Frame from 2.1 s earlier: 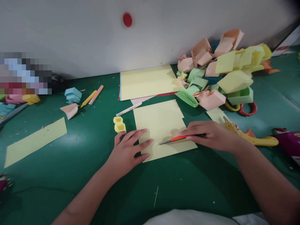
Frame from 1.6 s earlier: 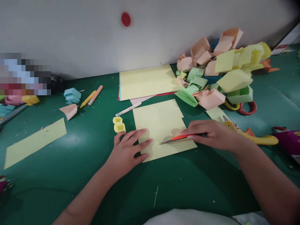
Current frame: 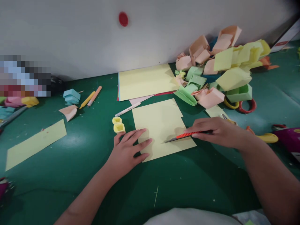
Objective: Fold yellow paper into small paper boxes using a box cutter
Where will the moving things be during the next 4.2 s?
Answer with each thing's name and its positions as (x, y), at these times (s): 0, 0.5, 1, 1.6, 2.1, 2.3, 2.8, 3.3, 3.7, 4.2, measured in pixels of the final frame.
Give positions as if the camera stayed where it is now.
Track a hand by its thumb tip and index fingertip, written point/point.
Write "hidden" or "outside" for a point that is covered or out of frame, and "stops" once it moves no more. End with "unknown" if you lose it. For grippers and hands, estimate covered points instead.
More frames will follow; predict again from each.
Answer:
red box cutter: (188, 134) (189, 134) (191, 134) (193, 133) (195, 133) (195, 133) (198, 132) (202, 132) stops
right hand: (195, 137)/(184, 132) (196, 137)/(185, 133) (197, 135)/(186, 132) (199, 135)/(188, 132) (201, 135)/(190, 131) (201, 135)/(191, 131) (205, 134)/(193, 131) (208, 134)/(196, 130) stops

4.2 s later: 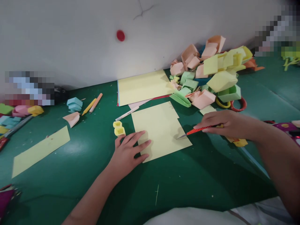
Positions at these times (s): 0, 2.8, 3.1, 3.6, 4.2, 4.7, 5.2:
red box cutter: (199, 130) (199, 118) (182, 114) (179, 114) (184, 116) stops
notched yellow paper sheet: (159, 127) (158, 126) (165, 134) (163, 125) stops
narrow yellow paper strip: hidden (167, 154) (167, 158) (161, 150) (163, 152) (155, 148) (155, 147)
left hand: (144, 153)/(151, 143) (144, 154)/(151, 144) (147, 156)/(155, 150) (141, 149)/(138, 142) (142, 155)/(143, 157) (140, 150)/(146, 148) (137, 147)/(141, 145)
right hand: (204, 132)/(194, 129) (207, 126)/(200, 110) (185, 120)/(179, 108) (171, 132)/(164, 123) (174, 146)/(166, 137) (171, 147)/(166, 146) (171, 143)/(167, 144)

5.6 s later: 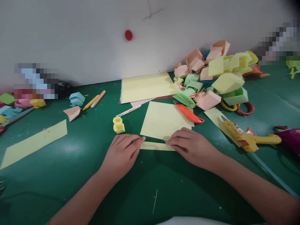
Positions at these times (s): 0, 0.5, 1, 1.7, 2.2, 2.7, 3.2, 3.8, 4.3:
narrow yellow paper strip: (156, 146) (156, 147) (157, 147) (159, 150) (159, 153) (159, 154) (159, 153) (160, 154) (155, 153)
left hand: (137, 145)/(146, 140) (143, 149)/(148, 146) (139, 154)/(148, 148) (148, 154)/(158, 148) (148, 157)/(164, 156) (152, 172)/(167, 160) (151, 175)/(167, 160) (135, 168)/(150, 153) (128, 164)/(141, 150)
right hand: (175, 144)/(167, 146) (180, 151)/(165, 149) (181, 154)/(169, 149) (180, 165)/(171, 162) (185, 167)/(171, 164) (191, 172)/(175, 169) (179, 176)/(164, 155) (197, 181)/(181, 163) (167, 180)/(158, 159)

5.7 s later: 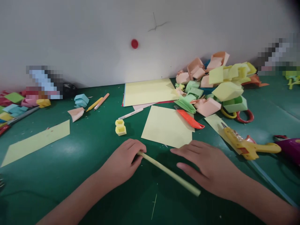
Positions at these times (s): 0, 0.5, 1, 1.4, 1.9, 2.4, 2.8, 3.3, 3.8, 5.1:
narrow yellow paper strip: (165, 169) (177, 167) (172, 167) (167, 168) (165, 172) (167, 175) (167, 176) (167, 176) (167, 175) (168, 159)
left hand: (140, 154)/(146, 155) (163, 136)/(162, 141) (165, 134)/(162, 133) (163, 136)/(161, 138) (158, 138)/(161, 140) (160, 142)/(160, 143) (160, 143)/(161, 145) (160, 144)/(161, 145) (160, 143)/(161, 142) (167, 137)/(168, 140)
right hand: (180, 164)/(172, 153) (160, 144)/(160, 154) (162, 136)/(163, 138) (164, 135)/(163, 136) (165, 138)/(165, 139) (167, 139)/(165, 141) (167, 141)/(166, 143) (169, 144)/(169, 146) (167, 143)/(166, 142) (178, 139)/(173, 140)

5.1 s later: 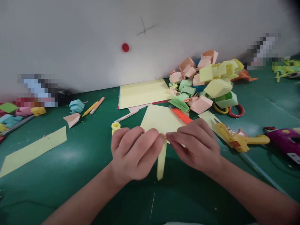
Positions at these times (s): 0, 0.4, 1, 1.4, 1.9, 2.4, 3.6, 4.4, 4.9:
narrow yellow paper strip: (162, 159) (162, 130) (163, 128) (166, 127) (166, 127) (166, 126) (163, 167) (159, 168) (159, 169)
left hand: (159, 137)/(161, 140) (153, 148)/(156, 148) (156, 145)/(156, 146) (157, 142)/(158, 143) (157, 142)/(158, 143) (158, 142)/(158, 143) (162, 141)/(163, 141) (157, 143)/(156, 144) (158, 145)/(157, 147)
right hand: (170, 139)/(166, 140) (171, 146)/(166, 146) (164, 145)/(164, 148) (167, 144)/(170, 147) (168, 143)/(166, 141) (165, 146)/(165, 145) (165, 139)/(167, 142) (162, 142)/(164, 144) (164, 145)/(163, 147)

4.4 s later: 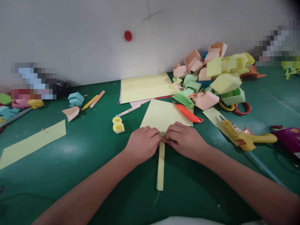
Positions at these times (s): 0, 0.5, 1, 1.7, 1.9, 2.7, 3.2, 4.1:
narrow yellow paper strip: (161, 164) (161, 165) (160, 164) (159, 162) (160, 155) (157, 129) stops
left hand: (159, 139)/(158, 139) (160, 141)/(158, 143) (160, 142)/(160, 140) (159, 140)/(162, 141) (164, 137)/(169, 140) (158, 144)/(161, 148) (158, 143)/(160, 144) (160, 141)/(160, 140)
right hand: (164, 138)/(166, 140) (166, 141)/(165, 143) (166, 142)/(165, 140) (166, 140)/(166, 141) (173, 135)/(172, 136) (168, 144)/(167, 147) (166, 141)/(165, 142) (165, 139)/(163, 141)

